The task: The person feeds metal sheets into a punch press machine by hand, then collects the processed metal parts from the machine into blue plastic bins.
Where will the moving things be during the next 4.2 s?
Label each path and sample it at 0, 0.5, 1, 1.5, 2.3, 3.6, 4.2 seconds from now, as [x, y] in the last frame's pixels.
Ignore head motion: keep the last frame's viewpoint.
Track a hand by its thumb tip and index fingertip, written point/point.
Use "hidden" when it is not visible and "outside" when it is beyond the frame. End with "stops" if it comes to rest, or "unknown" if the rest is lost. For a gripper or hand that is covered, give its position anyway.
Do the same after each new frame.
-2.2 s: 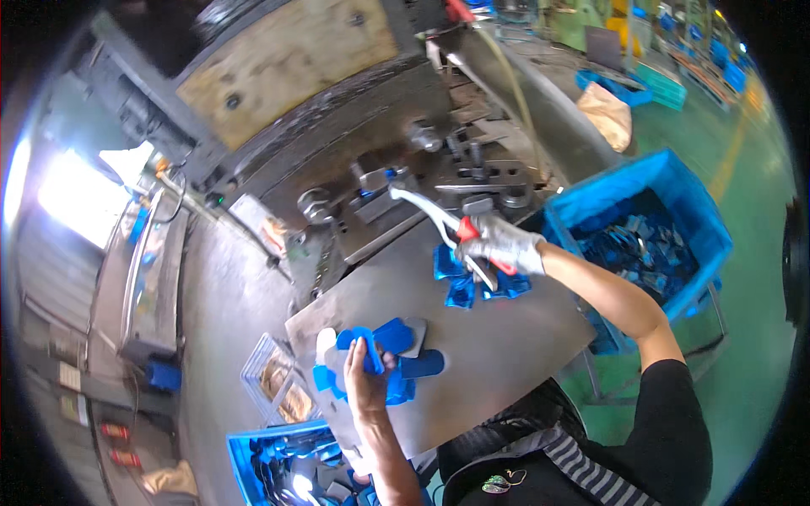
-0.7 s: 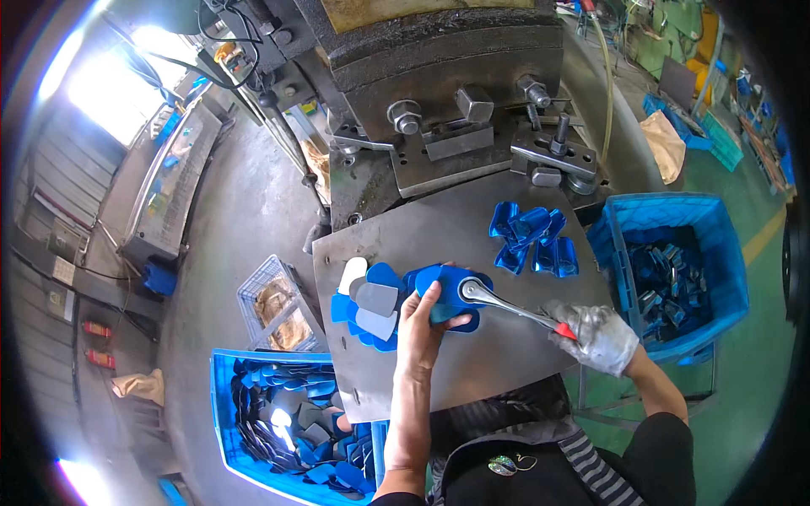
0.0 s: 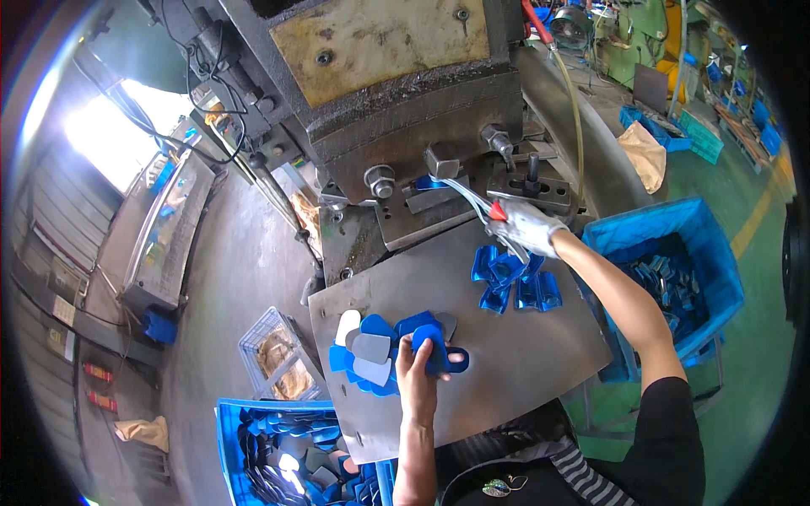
red-handled metal pliers: [481, 206] [481, 193] [473, 186] [535, 286] [508, 249] [511, 264] [473, 196]
blue-coated metal blank: [429, 347] [428, 343] [428, 340] [429, 335] [434, 336] [439, 235] [419, 181]
left hand: [427, 341]/[426, 333] [434, 346]/[428, 333] [434, 350]/[418, 323] [438, 343]/[426, 329] [430, 333]/[428, 333] [444, 344]/[418, 314] [452, 370]/[455, 343]
right hand: [490, 228]/[498, 230] [489, 208]/[493, 205] [483, 203]/[497, 207] [556, 320]/[552, 313] [528, 285]/[530, 277] [533, 298]/[542, 283] [484, 220]/[490, 216]

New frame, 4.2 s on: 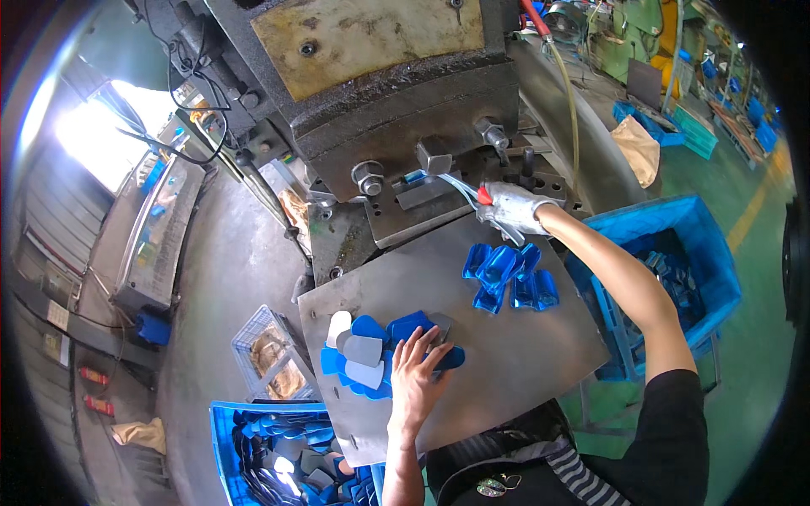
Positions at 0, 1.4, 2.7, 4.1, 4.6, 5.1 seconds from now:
red-handled metal pliers: [468, 192] [528, 320] [522, 288] [469, 185] [518, 273] [516, 294]
blue-coated metal blank: [413, 177] hidden [471, 264] hidden hidden hidden
blue-coated metal blank: [448, 358] [401, 340] [440, 326] [415, 180] stops
blue-coated metal blank: [362, 349] [362, 349] [362, 349] [362, 349] [368, 350] [338, 339]
left hand: [448, 371]/[451, 344] [387, 333]/[405, 312] [425, 313]/[434, 308] [436, 354]/[425, 330] [389, 356]/[359, 336] [319, 328]/[323, 344]
right hand: [480, 217]/[486, 213] [554, 358]/[547, 349] [543, 325]/[546, 309] [480, 207]/[493, 208] [544, 308]/[540, 302] [539, 340]/[533, 317]

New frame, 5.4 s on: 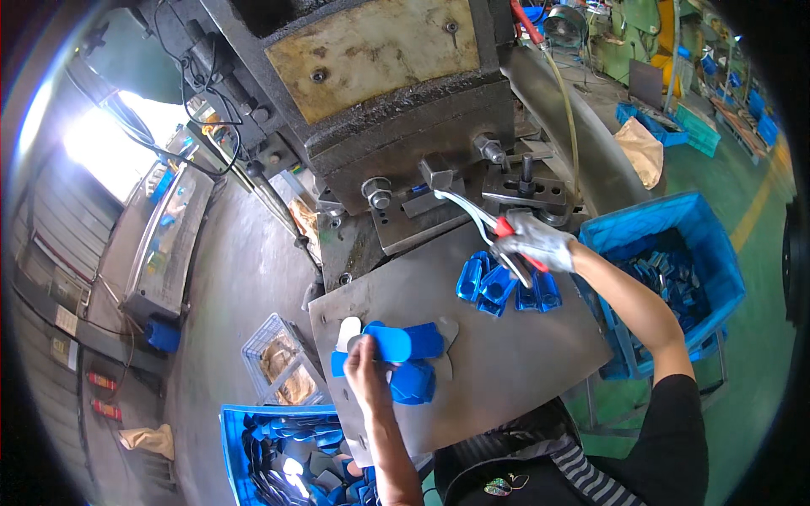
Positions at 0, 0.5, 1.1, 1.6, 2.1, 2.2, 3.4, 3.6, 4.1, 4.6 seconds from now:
red-handled metal pliers: [486, 221] [494, 232] [512, 281] [469, 197] [476, 196] [476, 193] [512, 343] [508, 343] [504, 230] [477, 216]
blue-coated metal blank: [419, 190] [441, 207] hidden hidden hidden hidden hidden hidden hidden hidden
blue-coated metal blank: [386, 343] [421, 332] [445, 251] [421, 184] [421, 185] [421, 184] [425, 188] [425, 188] [425, 188] [433, 194]
left hand: [364, 338]/[375, 343] [406, 340]/[416, 333] [421, 333]/[413, 315] [445, 354]/[429, 331] [441, 359]/[425, 331] unknown
right hand: [496, 251]/[502, 250] [505, 267]/[512, 265] [537, 315]/[543, 291] [482, 219]/[487, 218] [487, 216]/[492, 213] [488, 215]/[493, 213] [536, 372]/[533, 359] [535, 375]/[542, 365] [519, 267]/[520, 258] [486, 249]/[493, 248]

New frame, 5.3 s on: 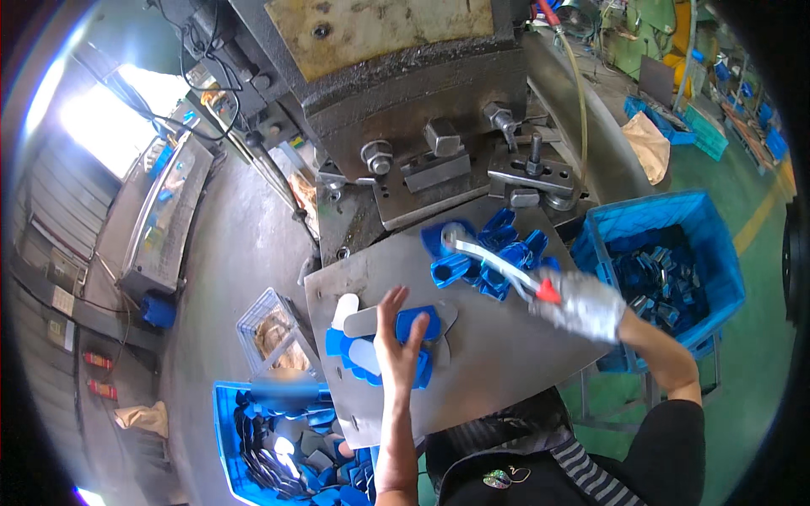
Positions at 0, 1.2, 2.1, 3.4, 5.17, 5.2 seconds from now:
red-handled metal pliers: [511, 271] [476, 169] [524, 289] [475, 194] [485, 170] [486, 170]
blue-coated metal blank: [445, 238] [421, 160] hidden [431, 169] hidden hidden
blue-coated metal blank: [418, 324] [418, 324] [419, 318] [402, 324] [423, 159] [423, 160]
left hand: [426, 316]/[398, 289] [424, 342]/[412, 314] [417, 335]/[403, 300] [389, 314]/[400, 308] [432, 329]/[429, 320] [432, 329]/[429, 321]
right hand: [536, 308]/[539, 285] [490, 194]/[503, 196] [541, 330]/[545, 320] [484, 227]/[487, 229] [500, 188]/[508, 186] [501, 188]/[509, 185]

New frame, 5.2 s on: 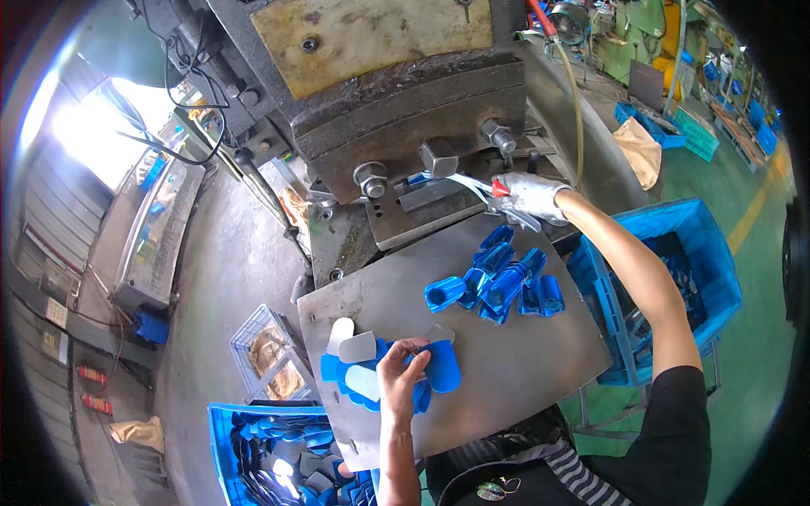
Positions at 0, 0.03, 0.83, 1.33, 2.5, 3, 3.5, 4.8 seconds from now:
red-handled metal pliers: [480, 187] [480, 188] [511, 210] [534, 303] [526, 262] [515, 261] [470, 193] [470, 363]
blue-coated metal blank: [416, 178] [417, 179] [420, 178] hidden [475, 230] hidden hidden hidden
blue-coated metal blank: [440, 366] [441, 366] [438, 363] [429, 333] [428, 331] [444, 230] [416, 178] hidden
left hand: [430, 352]/[427, 343] [430, 352]/[427, 343] [430, 348]/[426, 338] [425, 342]/[419, 323] [403, 334]/[414, 325] [432, 347]/[417, 324] [443, 362]/[432, 342] [393, 336]/[389, 330]
right hand: [496, 206]/[503, 203] [497, 206]/[504, 202] [522, 234]/[528, 237] [556, 344]/[551, 332] [537, 299]/[536, 289] [533, 297]/[540, 282] [481, 217]/[489, 212] [506, 399]/[512, 380]

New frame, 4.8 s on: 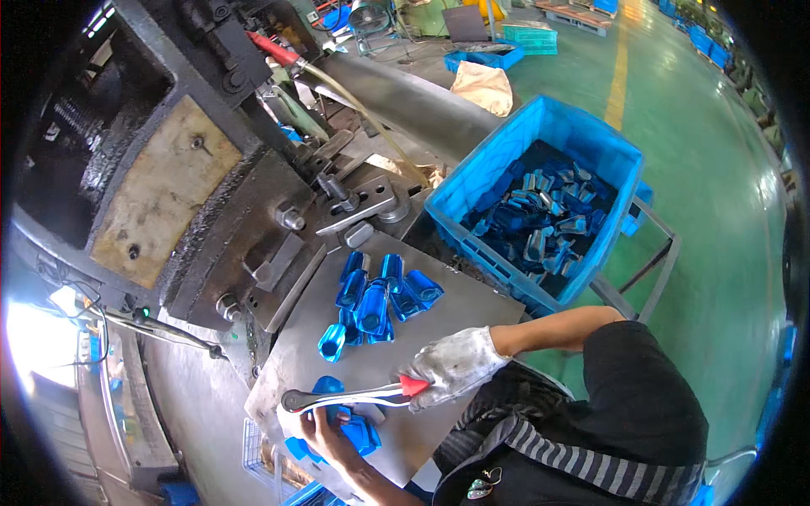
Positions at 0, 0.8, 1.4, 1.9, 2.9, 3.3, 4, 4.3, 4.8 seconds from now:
red-handled metal pliers: [367, 396] [302, 263] [393, 332] [320, 256] [308, 244] [382, 314] [316, 267] [294, 264] [390, 322]
blue-coated metal blank: [329, 396] [351, 388] [333, 376] [259, 268] [250, 271] stops
blue-coated metal blank: [299, 423] [299, 423] [299, 423] [299, 423] [299, 423] [299, 423] [287, 428] [275, 430] [325, 377]
left hand: [314, 401]/[309, 398] [334, 392]/[342, 384] [313, 392]/[329, 370] [381, 414]/[346, 396] [321, 444]/[302, 439] [325, 422]/[292, 422] [295, 423]/[283, 422] [260, 440]/[273, 440] [333, 386]/[326, 380]
right hand: [415, 408]/[419, 387] [307, 282]/[315, 281] [425, 348]/[420, 324] [346, 274]/[356, 259] [326, 261]/[337, 258] [425, 330]/[418, 323] [340, 292]/[348, 282] [304, 287]/[313, 284] [429, 346]/[423, 320]

